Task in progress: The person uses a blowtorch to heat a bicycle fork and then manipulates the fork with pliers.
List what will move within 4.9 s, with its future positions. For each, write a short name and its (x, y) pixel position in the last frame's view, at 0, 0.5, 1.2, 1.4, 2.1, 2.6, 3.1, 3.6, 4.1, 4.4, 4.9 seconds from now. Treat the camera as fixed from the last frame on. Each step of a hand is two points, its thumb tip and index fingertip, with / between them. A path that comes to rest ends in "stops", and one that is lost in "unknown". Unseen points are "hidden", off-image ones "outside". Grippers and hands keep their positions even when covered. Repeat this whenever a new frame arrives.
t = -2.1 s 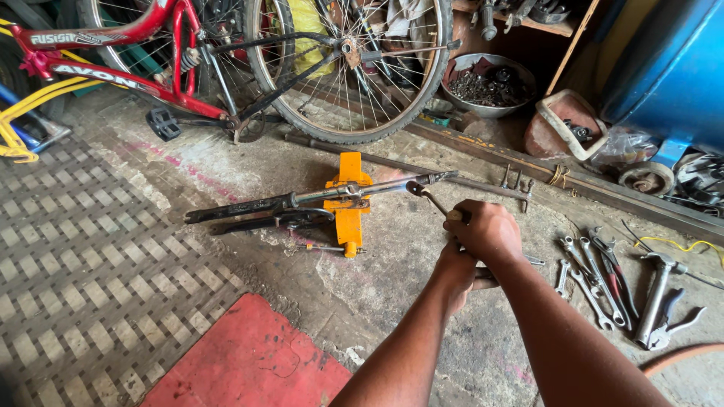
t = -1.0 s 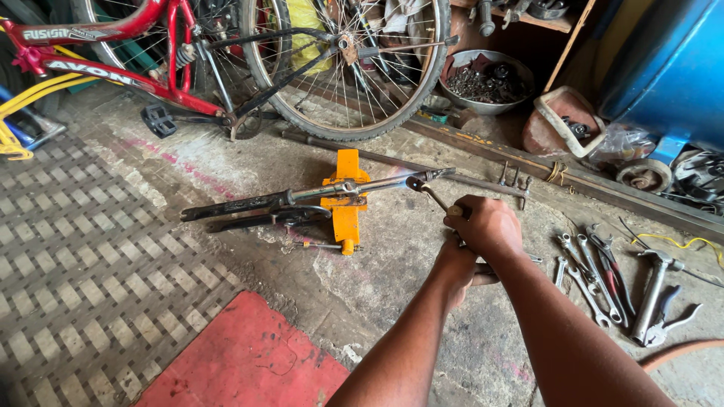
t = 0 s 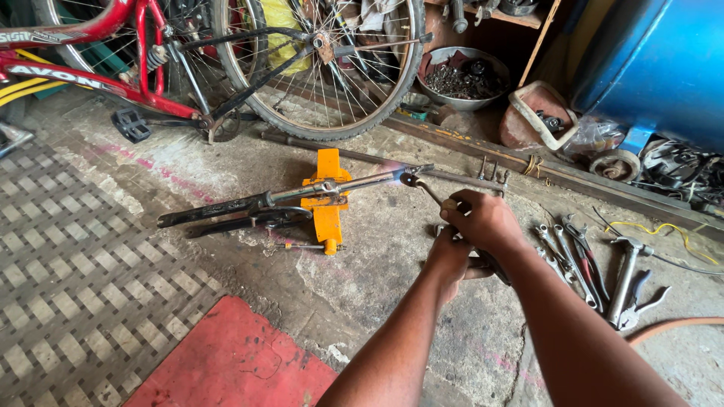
gas blowtorch with orange hose: (447, 206) (438, 219) (487, 172) (493, 179) (497, 176) (499, 181) (496, 181) (506, 180) (507, 169) stops
left hand: (472, 228)/(478, 227) (451, 226)/(448, 222) (383, 205)/(378, 183) (367, 207)/(362, 199) (329, 196)/(325, 187) (353, 196)/(347, 183) (417, 185)/(418, 151) (406, 69)/(374, 26) (456, 211)/(445, 201) (429, 34)/outside (432, 127)/(417, 100)
right hand: (442, 214)/(452, 204) (452, 243)/(453, 225) (520, 206)/(518, 185) (524, 208)/(518, 178) (525, 198)/(527, 186) (522, 201)/(525, 185) (516, 199)/(518, 181) (533, 204)/(535, 185) (538, 202)/(543, 181) (536, 200)/(533, 184) (536, 197)/(539, 176)

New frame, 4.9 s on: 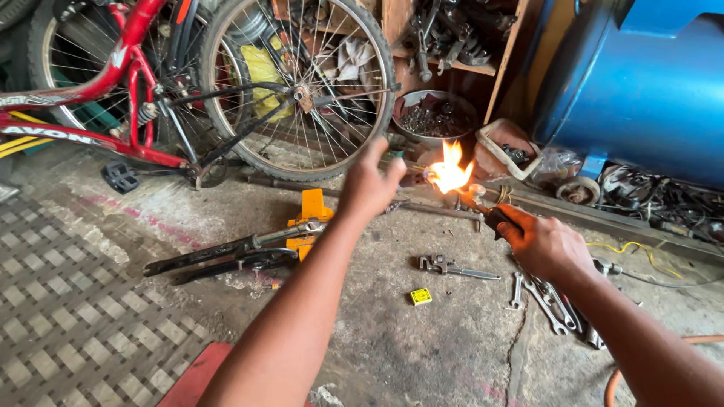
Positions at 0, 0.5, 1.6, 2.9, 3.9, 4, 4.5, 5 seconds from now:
gas blowtorch with orange hose: (474, 201) (472, 206) (448, 230) (467, 247) (441, 231) (441, 231) (439, 229) (441, 225)
left hand: (402, 167)/(387, 143) (428, 356)/(424, 341) (463, 259)/(475, 262) (408, 268)/(415, 281) (460, 254)/(475, 265) (460, 255)/(467, 270) (346, 283)/(338, 276) (457, 227)/(433, 207)
right hand: (497, 225)/(499, 206) (498, 232)/(499, 213) (438, 239)/(452, 226) (503, 292)/(509, 278) (470, 261)/(478, 269) (468, 259)/(477, 262) (463, 258)/(475, 261) (463, 259)/(473, 255)

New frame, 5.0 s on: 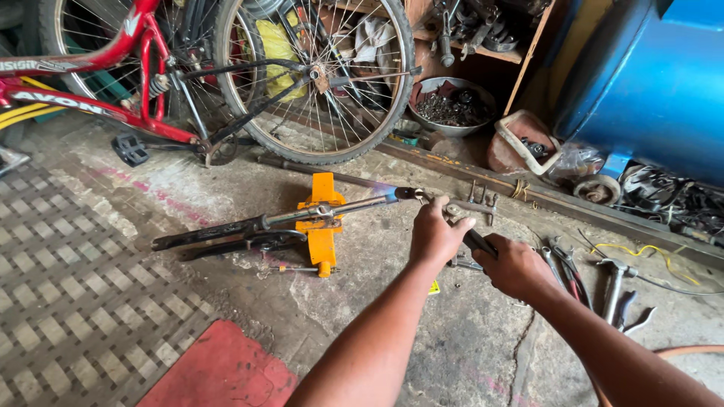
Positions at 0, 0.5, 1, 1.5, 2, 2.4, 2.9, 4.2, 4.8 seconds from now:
gas blowtorch with orange hose: (454, 216) (454, 218) (452, 217) (452, 218) (454, 219) (465, 224) (466, 233) (463, 211) (460, 214)
black and silver bicycle fork: (266, 223) (266, 223) (266, 223) (266, 223) (266, 223) (266, 223) (266, 223) (278, 222) (280, 237)
left hand: (471, 219)/(446, 197) (461, 214)/(447, 204) (459, 213)/(446, 203) (410, 218)/(399, 215) (364, 239)/(357, 226) (345, 236)/(339, 214) (335, 221)/(323, 205) (293, 238)/(288, 210) (296, 253)/(296, 223)
right hand: (475, 252)/(486, 249) (475, 252)/(485, 251) (474, 253)/(484, 251) (477, 251)/(486, 255) (480, 253)/(489, 242) (491, 258)/(500, 240) (495, 264)/(502, 256) (499, 242)/(501, 231) (495, 239)/(496, 229)

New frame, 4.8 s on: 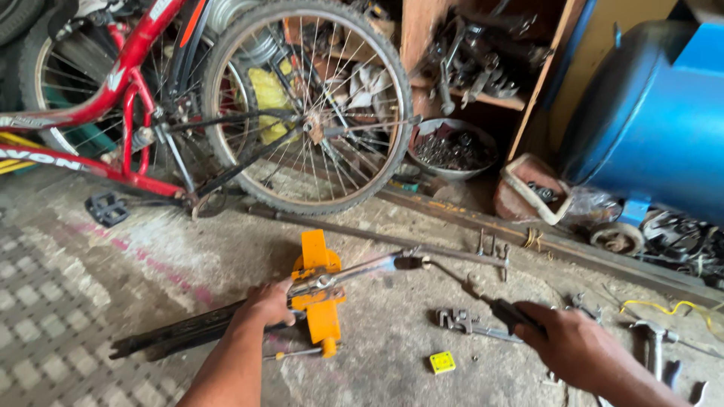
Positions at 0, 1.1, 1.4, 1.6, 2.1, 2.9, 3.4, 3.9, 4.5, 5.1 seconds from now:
gas blowtorch with orange hose: (473, 289) (521, 335) (531, 336) (537, 338) (535, 330) (553, 327) (534, 332) (538, 335) (544, 339) (530, 353)
black and silver bicycle fork: (269, 305) outside stops
orange bench vise: (319, 296) (328, 364) stops
left hand: (287, 323)/(288, 286) (352, 358)/(351, 324) (395, 366)/(393, 329) (400, 371)/(401, 329) (372, 339)/(364, 302) (329, 347)/(323, 314) (332, 349)/(327, 316) (340, 351)/(336, 319) (332, 354)/(327, 318) (345, 360)/(344, 324)
right hand: (517, 325)/(516, 308) (582, 387)/(575, 365) (587, 387)/(590, 372) (594, 384)/(593, 370) (593, 375)/(584, 360) (610, 368)/(601, 353) (591, 372)/(585, 356) (592, 378)/(588, 355) (601, 378)/(599, 355) (587, 397)/(581, 373)

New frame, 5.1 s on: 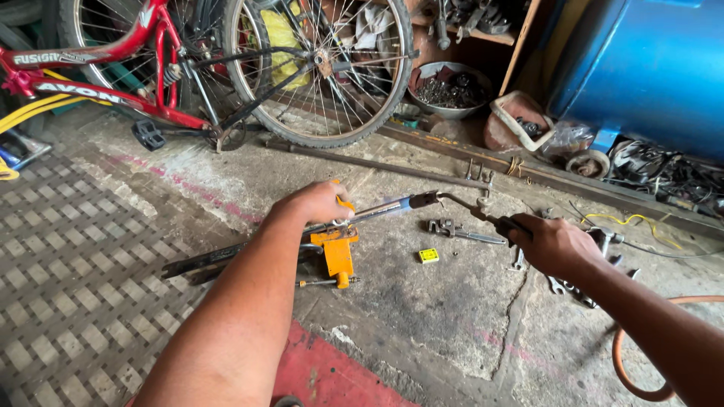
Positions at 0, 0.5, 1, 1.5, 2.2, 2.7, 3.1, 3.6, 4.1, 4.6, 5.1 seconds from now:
gas blowtorch with orange hose: (478, 211) (485, 206) (492, 202) (483, 205) (498, 195) (492, 194) (488, 202) (482, 205) (472, 207) (462, 211) (462, 215)
left hand: (349, 219)/(347, 200) (274, 190)/(263, 176) (246, 221)/(236, 206) (358, 175)/(353, 137) (485, 353)/(476, 345) (356, 209)/(362, 210) (285, 197)/(281, 188) (280, 205)/(275, 191) (297, 214)/(295, 198) (292, 213)/(290, 197) (291, 212)/(288, 196)
right hand: (512, 231)/(513, 223) (515, 228)/(517, 225) (520, 222)/(524, 216) (514, 227)/(515, 221) (532, 222)/(535, 221) (523, 217)/(527, 222) (518, 224)/(523, 225) (513, 225)/(519, 231) (503, 229)/(506, 230) (493, 235)/(496, 230) (492, 237)/(496, 234)

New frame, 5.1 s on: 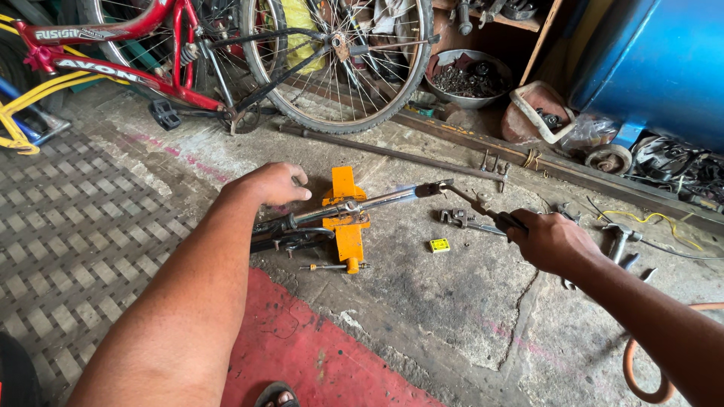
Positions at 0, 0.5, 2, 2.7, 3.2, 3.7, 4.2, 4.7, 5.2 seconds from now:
gas blowtorch with orange hose: (480, 207) (486, 203) (498, 198) (504, 187) (511, 180) (508, 193) (494, 204) (472, 207) (465, 208)
left hand: (307, 197)/(304, 182) (305, 198)/(302, 182) (403, 34)/(333, 19) (443, 146)/(418, 108) (465, 298)/(456, 279) (378, 215)/(376, 191) (357, 199)/(358, 164) (322, 225)/(324, 190) (323, 228)/(324, 194)
right hand: (510, 230)/(514, 228) (517, 227)/(520, 224) (532, 222)/(536, 217) (535, 214)/(539, 216) (542, 210)/(547, 207) (539, 220)/(543, 216) (527, 230)/(534, 234) (501, 230)/(512, 229) (494, 232)/(504, 233)

